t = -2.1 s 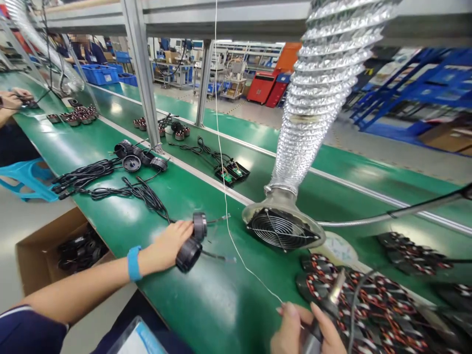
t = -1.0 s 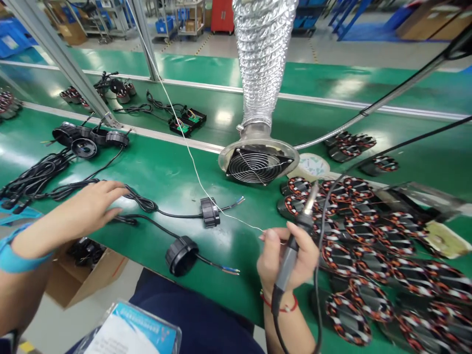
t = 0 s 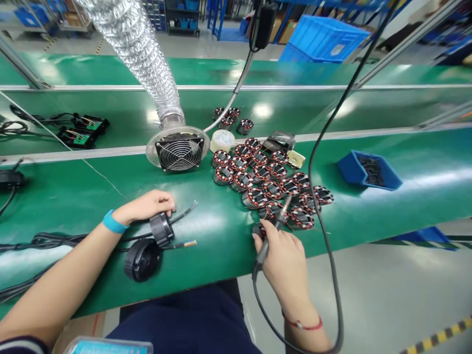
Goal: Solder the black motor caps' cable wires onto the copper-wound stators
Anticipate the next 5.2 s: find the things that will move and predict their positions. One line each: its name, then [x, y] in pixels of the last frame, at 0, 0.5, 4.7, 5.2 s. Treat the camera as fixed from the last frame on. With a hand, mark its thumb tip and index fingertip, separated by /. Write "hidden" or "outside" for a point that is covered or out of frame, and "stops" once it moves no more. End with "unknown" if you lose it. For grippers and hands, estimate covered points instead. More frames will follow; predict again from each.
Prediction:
soldering iron: [270, 239] [319, 195] hidden [311, 152]
copper-wound stator: [260, 232] [215, 214] stops
bunch of copper-wound stators: [232, 119] [232, 119] [180, 104] [231, 162]
solder wire: [92, 167] [92, 167] [56, 155] [48, 157]
left hand: [178, 206]/[171, 213] [170, 190]/[170, 194] [180, 199]/[179, 198] [175, 196]/[176, 199]
right hand: [257, 233]/[261, 222] [319, 182]/[303, 177] [159, 101]/[167, 103] unknown

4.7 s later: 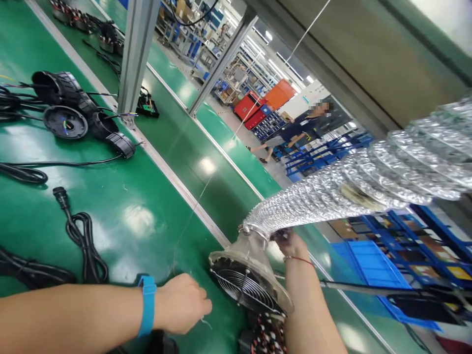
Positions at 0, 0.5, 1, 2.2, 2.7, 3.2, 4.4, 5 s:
bunch of copper-wound stators: [281, 237] outside hidden outside stops
solder wire: [195, 206] [234, 273] [253, 327] [253, 327] [253, 327] [253, 327] outside [223, 314]
left hand: [197, 319]/[196, 314] [198, 311]/[193, 310] [199, 316]/[193, 303] [202, 314]/[196, 303] [205, 322]/[195, 318] outside outside outside

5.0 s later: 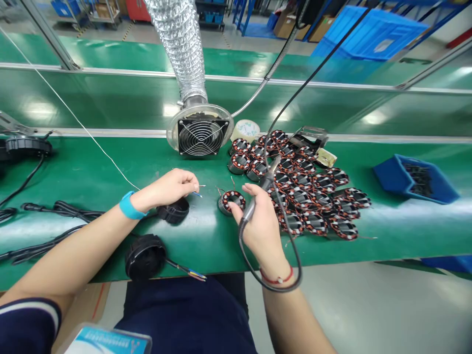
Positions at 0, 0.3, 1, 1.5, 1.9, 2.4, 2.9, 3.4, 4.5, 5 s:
soldering iron: [255, 200] [230, 195] [221, 191] [224, 192] [229, 190] [232, 191] [228, 186] [237, 191] [232, 198] [247, 210]
black motor cap with cable: [174, 209] [170, 208] [173, 214] [174, 217] [170, 218] [172, 222] [173, 229] [174, 228] [174, 228] [176, 216]
copper-wound stator: [232, 204] [215, 201] [205, 201] [209, 199] [212, 196] [216, 194] [214, 196] [214, 193] [216, 192] [218, 193]
solder wire: [92, 138] [85, 133] [105, 128] [110, 133] [116, 126] [117, 126] [102, 118] [103, 118] [109, 125] [129, 132]
left hand: [200, 190]/[195, 195] [200, 183]/[193, 188] [207, 185]/[196, 192] [208, 193]/[198, 198] [203, 196]/[198, 204] [208, 192]/[204, 194] [204, 196]/[198, 194] [206, 192]/[200, 194] [207, 195]/[202, 204] [206, 186]/[203, 192]
right hand: [230, 203]/[240, 187] [215, 205]/[216, 186] [202, 210]/[203, 188] [205, 208]/[209, 186] [210, 203]/[215, 180] [214, 204]/[218, 179] [208, 190]/[213, 171] [216, 194]/[224, 178] [213, 193]/[219, 177] unknown

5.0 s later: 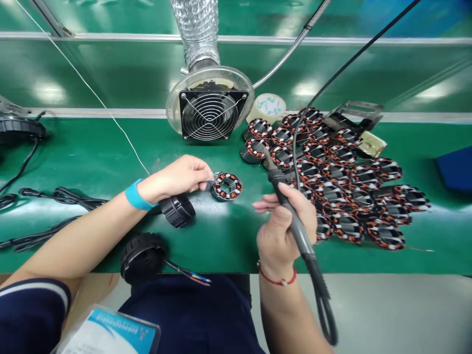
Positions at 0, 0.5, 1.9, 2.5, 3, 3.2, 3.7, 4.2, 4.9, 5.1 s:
soldering iron: [262, 212] [282, 232] [280, 231] [276, 203] [245, 186] [235, 185] [245, 187] [254, 196] [265, 259] [262, 258]
solder wire: [105, 107] [115, 119] [120, 124] [117, 120] [109, 113] [104, 110] [124, 102] [126, 103] [143, 121] [143, 122]

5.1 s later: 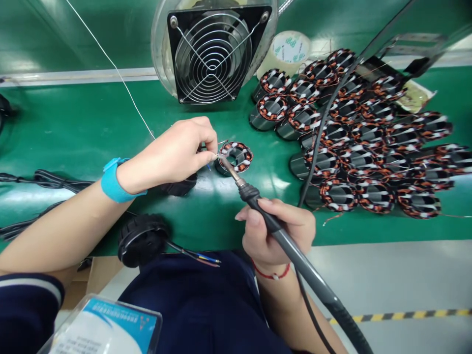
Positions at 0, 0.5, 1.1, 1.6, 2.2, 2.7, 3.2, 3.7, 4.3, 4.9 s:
soldering iron: [284, 238] [283, 236] [283, 233] [286, 235] [286, 226] [259, 177] [237, 175] [262, 172] [260, 174] [253, 168]
copper-wound stator: [235, 157] [235, 157] [235, 157] [235, 157] [235, 157] [233, 158] [225, 154] [233, 158] stops
solder wire: [117, 70] [118, 77] [119, 77] [117, 76] [115, 75] [108, 66] [99, 65] [96, 65] [112, 61] [118, 64]
left hand: [216, 155]/[210, 160] [215, 153]/[213, 157] [214, 152]/[212, 157] [214, 152]/[212, 155] [215, 151]/[212, 154] [215, 149]/[212, 154] [212, 147]/[213, 154] [217, 158]/[219, 165] [218, 158]/[217, 166] [214, 154]/[211, 161]
right hand: [245, 211]/[260, 201] [246, 211]/[259, 199] [247, 211]/[268, 200] [247, 211]/[264, 196] [249, 202]/[269, 183] [234, 170]/[241, 138] [218, 167]/[220, 139] [228, 164]/[247, 131] [229, 165]/[239, 137] [232, 157]/[238, 127]

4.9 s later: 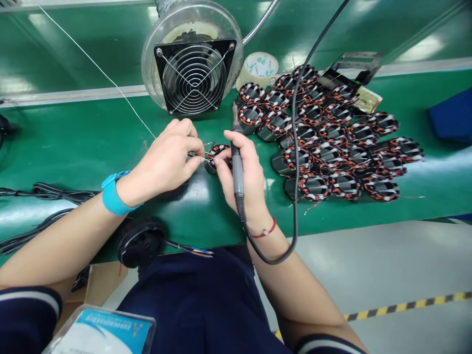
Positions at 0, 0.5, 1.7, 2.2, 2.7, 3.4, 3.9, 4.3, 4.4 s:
soldering iron: [237, 167] [284, 227] [268, 226] [270, 228] [284, 244] [282, 238] [252, 162] [235, 157] [234, 159]
black motor cap with cable: [173, 193] hidden hidden hidden hidden hidden [169, 179] [174, 181] [175, 179]
solder wire: [117, 88] [142, 109] [160, 129] [161, 126] [155, 121] [131, 113] [32, 25] outside outside
left hand: [203, 158]/[201, 164] [206, 160]/[201, 166] [207, 158]/[204, 166] [207, 158]/[204, 164] [207, 157]/[204, 164] [206, 157]/[204, 163] [173, 136]/[173, 124] [212, 150]/[202, 160] [216, 149]/[205, 156]
right hand: [219, 160]/[221, 133] [248, 206]/[262, 191] [237, 208]/[247, 195] [237, 208]/[248, 195] [245, 219]/[251, 213] [244, 213]/[253, 203] [234, 152]/[233, 127] [220, 149]/[218, 130] [220, 150]/[218, 130]

